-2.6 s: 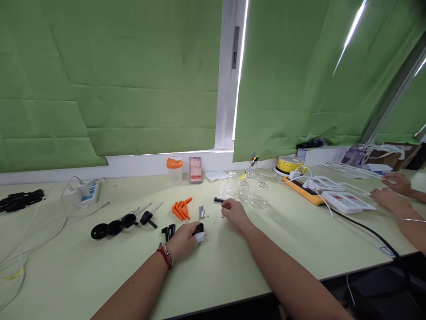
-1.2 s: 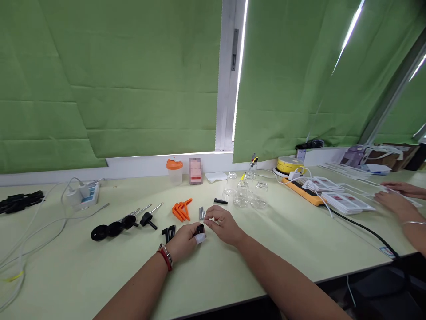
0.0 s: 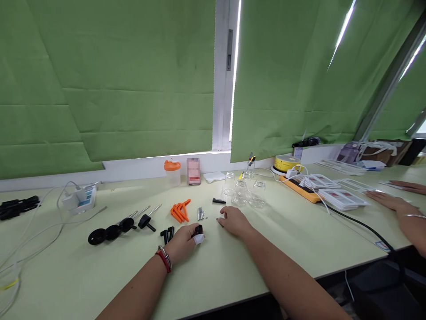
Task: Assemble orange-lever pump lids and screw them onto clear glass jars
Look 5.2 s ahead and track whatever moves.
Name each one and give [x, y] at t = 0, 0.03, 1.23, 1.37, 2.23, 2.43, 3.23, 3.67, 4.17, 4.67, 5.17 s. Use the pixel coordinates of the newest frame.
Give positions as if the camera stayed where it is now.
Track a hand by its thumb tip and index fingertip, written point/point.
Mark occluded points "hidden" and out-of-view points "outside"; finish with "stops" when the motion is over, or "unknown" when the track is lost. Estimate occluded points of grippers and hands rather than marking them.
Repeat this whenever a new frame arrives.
black plastic nozzle: [198, 230] [198, 230] [199, 229] [199, 230] [198, 239] [181, 240] hidden hidden hidden hidden hidden
black plastic nozzle: [219, 201] [219, 201] [219, 201] [219, 201] [219, 201] [219, 201] [216, 201] [216, 202] [204, 229] [203, 235] [202, 240]
left hand: [204, 236]/[198, 239] [204, 236]/[198, 239] [203, 237]/[200, 240] [203, 236]/[204, 238] [175, 223]/[177, 225] [180, 222]/[181, 229] [179, 226]/[178, 230] [178, 224]/[177, 228] [193, 229]/[198, 228] unknown
right hand: [220, 219]/[220, 214] [219, 220]/[220, 214] [204, 222]/[200, 219] [204, 225]/[198, 225] [195, 230]/[198, 226] [182, 231]/[182, 227] [221, 204]/[215, 198] [221, 208]/[215, 202] [215, 237]/[202, 229] [209, 226]/[203, 224] [202, 233]/[198, 232]

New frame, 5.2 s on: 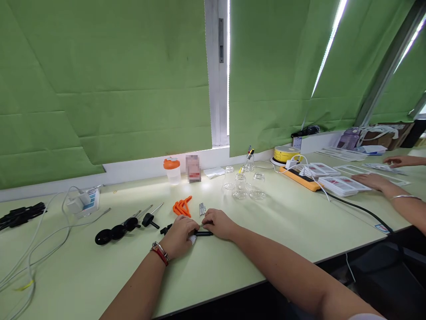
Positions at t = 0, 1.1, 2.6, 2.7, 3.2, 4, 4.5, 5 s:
black plastic nozzle: [204, 234] [198, 231] [199, 223] stops
left hand: [190, 237]/[200, 234] [196, 224]/[194, 230] [205, 229]/[204, 223] stops
right hand: [204, 227]/[201, 227] [210, 222]/[201, 221] [214, 221]/[210, 220] [214, 221]/[210, 219] [218, 214]/[217, 207] [214, 223]/[212, 224] [205, 215]/[203, 217] [203, 219]/[201, 220]

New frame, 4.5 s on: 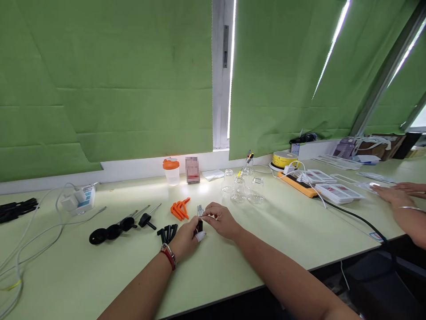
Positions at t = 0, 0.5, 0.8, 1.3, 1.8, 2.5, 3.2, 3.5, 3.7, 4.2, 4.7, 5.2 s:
black plastic nozzle: [200, 226] [200, 227] [200, 227] [200, 225] [200, 226] [200, 226] [199, 228] [197, 226] [199, 226] [209, 236] [203, 236] [204, 235]
bunch of black plastic nozzles: [167, 233] [167, 233] [167, 233] [167, 233] [167, 233] [167, 233] [167, 233] [167, 233] [167, 233] [171, 240] [194, 242] [200, 236]
left hand: [204, 233]/[203, 228] [204, 234]/[203, 228] [204, 234]/[203, 228] [204, 234]/[204, 227] [204, 234]/[203, 228] [204, 233]/[203, 228] [202, 234]/[203, 229] [201, 232]/[202, 221] [201, 233]/[204, 223] [176, 222]/[178, 227] [198, 224]/[200, 229] [198, 214]/[200, 218]
right hand: [204, 217]/[201, 219] [202, 221]/[199, 222] [203, 221]/[199, 222] [214, 221]/[210, 216] [210, 214]/[202, 208] [205, 219]/[199, 215] [204, 226]/[197, 227] [204, 228]/[197, 229] [203, 228]/[199, 228] [208, 225]/[208, 225] [205, 225]/[206, 227] [207, 221]/[204, 222]

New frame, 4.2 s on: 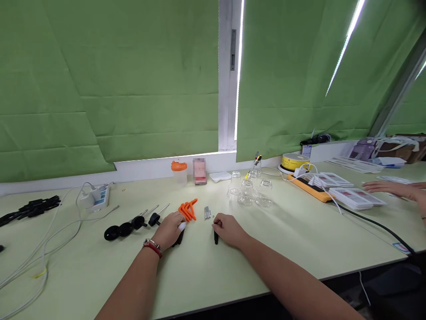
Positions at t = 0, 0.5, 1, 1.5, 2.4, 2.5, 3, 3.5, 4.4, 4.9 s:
black pump lid with metal tube: [154, 219] [154, 219] [154, 219] [154, 219] [161, 211] [160, 211] [163, 217] [164, 216] [176, 211] [189, 217]
orange lever: hidden hidden hidden hidden hidden hidden hidden [192, 205] [208, 189] [212, 205]
bunch of black plastic nozzles: [179, 238] [201, 241] [206, 236] [197, 232] [221, 202] [220, 202] [218, 203] [225, 205] stops
left hand: [184, 222]/[186, 226] [205, 224]/[206, 229] [205, 214]/[207, 218] [187, 207]/[189, 210] [167, 209]/[166, 205] [162, 210]/[161, 206] [164, 211]/[164, 207] [170, 214]/[163, 210] [185, 213]/[182, 207] [197, 219]/[195, 214]
right hand: [215, 225]/[215, 225] [212, 226]/[213, 227] [214, 221]/[211, 222] [197, 257]/[189, 236] [219, 212]/[214, 203] [218, 211]/[214, 202] [221, 212]/[218, 213] [193, 211]/[191, 213] [213, 196]/[213, 196] [220, 204]/[223, 208]

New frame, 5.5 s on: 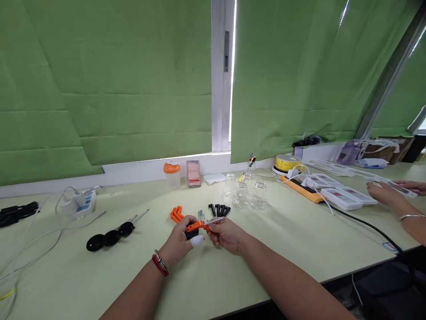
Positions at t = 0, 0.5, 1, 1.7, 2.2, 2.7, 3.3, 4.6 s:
black pump lid with metal tube: [192, 233] [190, 236] [178, 223] [179, 226] [178, 226] [179, 225] [181, 224] [201, 240]
orange lever: [198, 227] [196, 228] [186, 217] [187, 219] [185, 218] [187, 218] [189, 218] [196, 233]
small metal pin: hidden hidden hidden hidden [194, 228] [192, 230] [190, 251] [196, 220]
left hand: [203, 237]/[199, 226] [193, 220]/[195, 226] [178, 210]/[181, 215] [179, 210]/[183, 214] [179, 212]/[181, 214] [180, 212]/[182, 215] [182, 212]/[183, 216] [200, 220]/[202, 229]
right hand: [205, 225]/[208, 228] [202, 227]/[204, 232] [208, 227]/[203, 230] [205, 230]/[197, 227] [199, 245]/[191, 242] [202, 246]/[196, 242] [200, 256]/[199, 260] [199, 220]/[194, 219]

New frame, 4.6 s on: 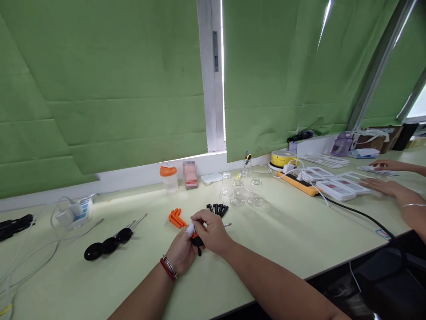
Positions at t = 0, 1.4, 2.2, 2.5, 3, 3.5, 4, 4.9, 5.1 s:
black pump lid with metal tube: [198, 241] [191, 246] [183, 234] [182, 230] [182, 229] [177, 225] [178, 226] stops
orange lever: [194, 235] hidden [186, 219] [186, 218] [186, 218] [181, 214] [182, 215] stops
black plastic nozzle: [210, 207] [210, 207] [209, 206] [210, 208] [212, 209] [204, 222] [202, 226] [201, 229] [201, 229]
left hand: [197, 221]/[200, 230] [195, 243]/[197, 242] [192, 222]/[191, 221] [194, 226]/[191, 219] [192, 224]/[190, 219] [187, 220]/[185, 216] [192, 228]/[187, 219] [192, 233]/[187, 220] [192, 233]/[187, 220]
right hand: [196, 221]/[191, 220] [195, 250]/[179, 239] [212, 213]/[210, 217] [214, 214]/[213, 217] [216, 212]/[213, 211] [208, 225]/[200, 223] [205, 228]/[199, 227] [203, 233]/[200, 231] [203, 234]/[200, 232]

